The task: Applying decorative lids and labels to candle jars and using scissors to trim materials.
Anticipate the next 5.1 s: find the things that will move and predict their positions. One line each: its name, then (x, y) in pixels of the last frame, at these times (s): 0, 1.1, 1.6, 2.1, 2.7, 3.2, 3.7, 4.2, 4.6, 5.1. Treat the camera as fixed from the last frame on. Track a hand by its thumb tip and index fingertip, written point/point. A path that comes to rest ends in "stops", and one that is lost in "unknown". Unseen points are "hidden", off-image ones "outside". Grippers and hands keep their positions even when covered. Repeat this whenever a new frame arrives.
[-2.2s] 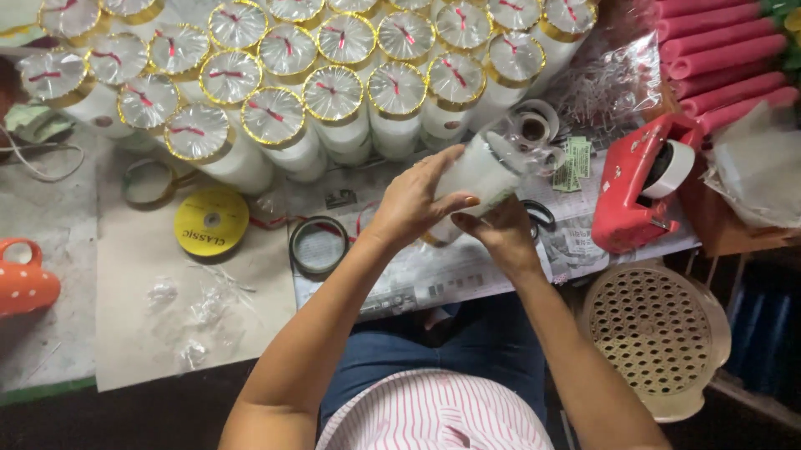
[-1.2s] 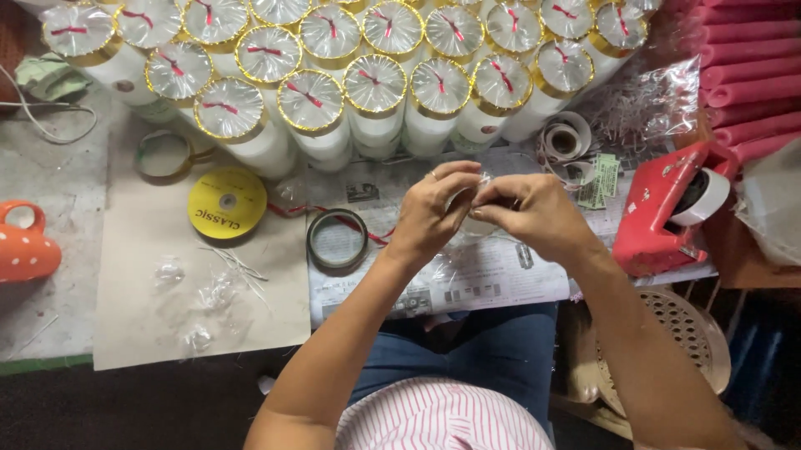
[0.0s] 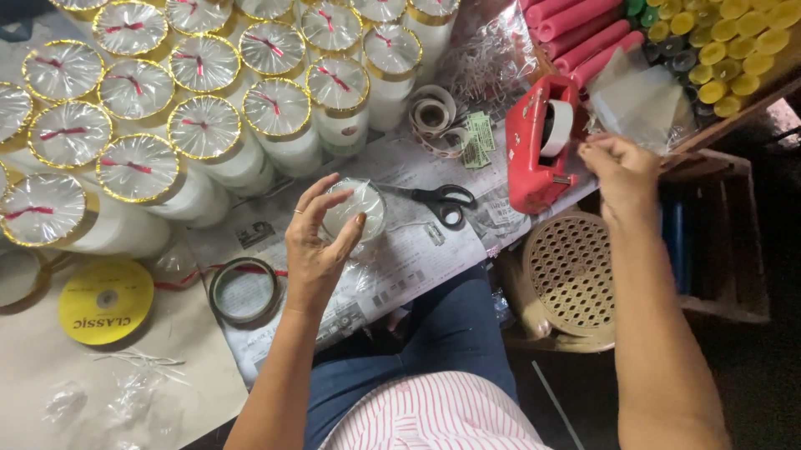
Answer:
left hand: (364, 216)/(351, 194) (357, 208)/(348, 197) (337, 212)/(340, 204) (340, 212)/(337, 206) (345, 212)/(341, 207) (344, 211)/(341, 205) (340, 211)/(338, 204) (343, 213)/(342, 208) (339, 215)/(338, 209) (290, 243)/(274, 218)
right hand: (575, 153)/(577, 156) (403, 214)/(396, 207) (357, 214)/(361, 193) (351, 160)/(358, 170) (569, 163)/(569, 168) (573, 199)/(573, 201) (547, 199)/(548, 202) (564, 205)/(565, 206) (511, 218)/(513, 218) (369, 213)/(365, 213)

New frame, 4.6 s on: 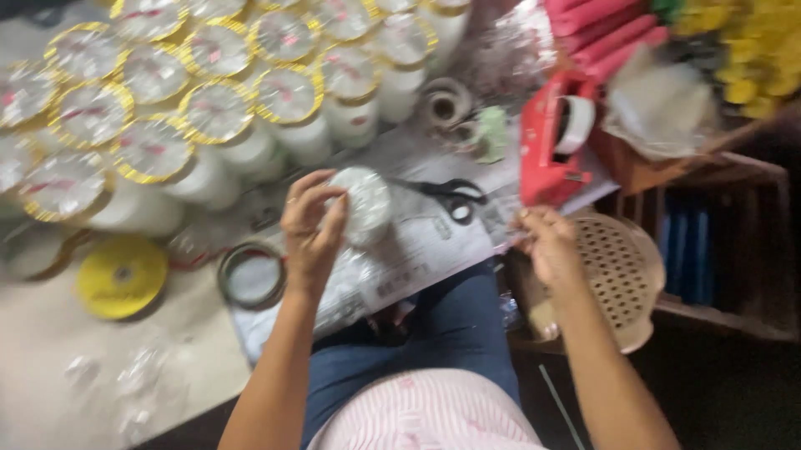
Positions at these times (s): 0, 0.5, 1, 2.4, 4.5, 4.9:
left hand: (344, 201)/(344, 195) (295, 227)/(281, 202) (328, 233)/(320, 213) (395, 235)/(361, 171) (297, 269)/(295, 258) (339, 292)/(349, 284)
right hand: (520, 215)/(523, 215) (373, 200)/(370, 200) (353, 213)/(344, 155) (395, 196)/(394, 189) outside (523, 67)/(506, 87)

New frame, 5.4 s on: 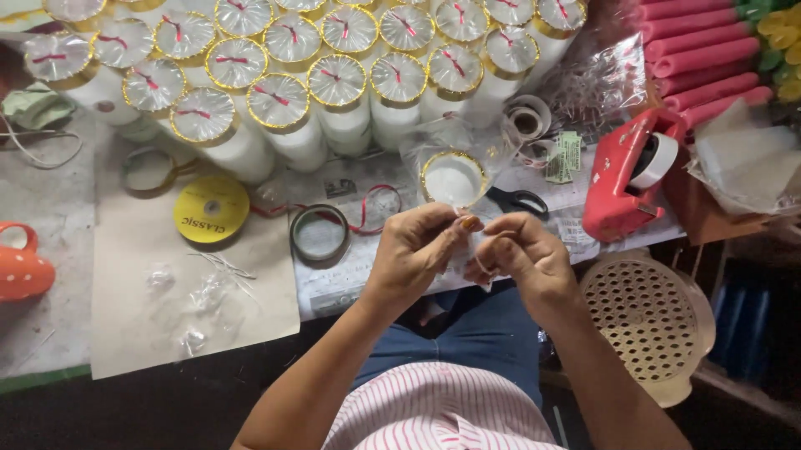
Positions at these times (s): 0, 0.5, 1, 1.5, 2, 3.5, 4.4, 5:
thin white tie string: (477, 254) hidden hidden hidden hidden (479, 157) (475, 169) (446, 141)
left hand: (466, 218)/(473, 221) (438, 222)/(426, 212) (465, 187)/(453, 162) (479, 167)/(487, 163) (475, 198)/(477, 184) (471, 179)/(466, 188) (469, 179)/(468, 185) (469, 180)/(461, 184)
right hand: (503, 241)/(486, 233) (580, 208)/(562, 214) (442, 199)/(459, 157) (455, 190)/(464, 187) (448, 180)/(439, 173) (502, 163)/(492, 165) (485, 178)/(482, 176) (468, 148)/(460, 148)

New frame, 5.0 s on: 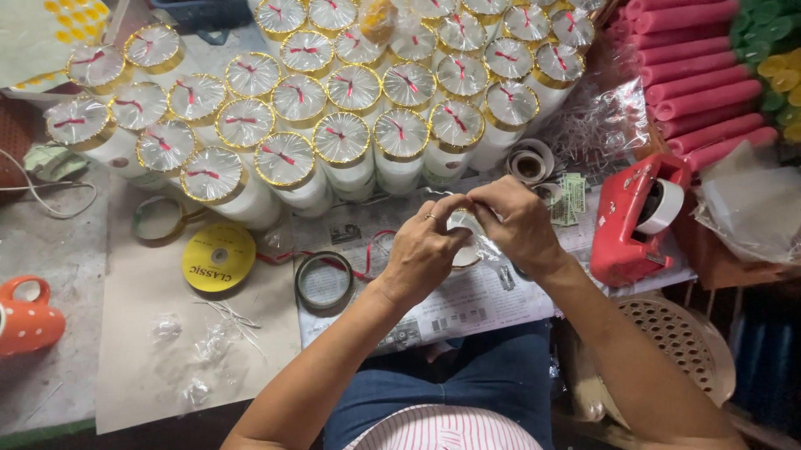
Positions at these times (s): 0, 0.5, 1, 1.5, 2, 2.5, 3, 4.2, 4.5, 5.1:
white candle jar with gold rim in clear wrap: (459, 244) (464, 245) (466, 242) (586, 289) (552, 357) (457, 265) (452, 263) (632, 361) (577, 351) (455, 270)
thin white tie string: (448, 196) (436, 195) (494, 240) (512, 258) (549, 296) (472, 243) (463, 234) (559, 238) (586, 288) (477, 252)
left hand: (472, 235)/(464, 237) (465, 230)/(466, 239) (467, 225)/(466, 233) (637, 295)/(648, 290) (576, 366)/(583, 359) (466, 255)/(465, 261) (456, 252)/(470, 252) (680, 336)/(689, 331) (603, 344)/(608, 333) (446, 259)/(454, 260)
right hand: (470, 203)/(462, 203) (485, 220)/(485, 222) (499, 251)/(496, 260) (482, 287)/(483, 303) (547, 303)/(537, 279) (478, 237)/(474, 241) (488, 222)/(480, 235) (517, 293)/(498, 299) (594, 287)/(565, 290) (493, 240)/(489, 263)

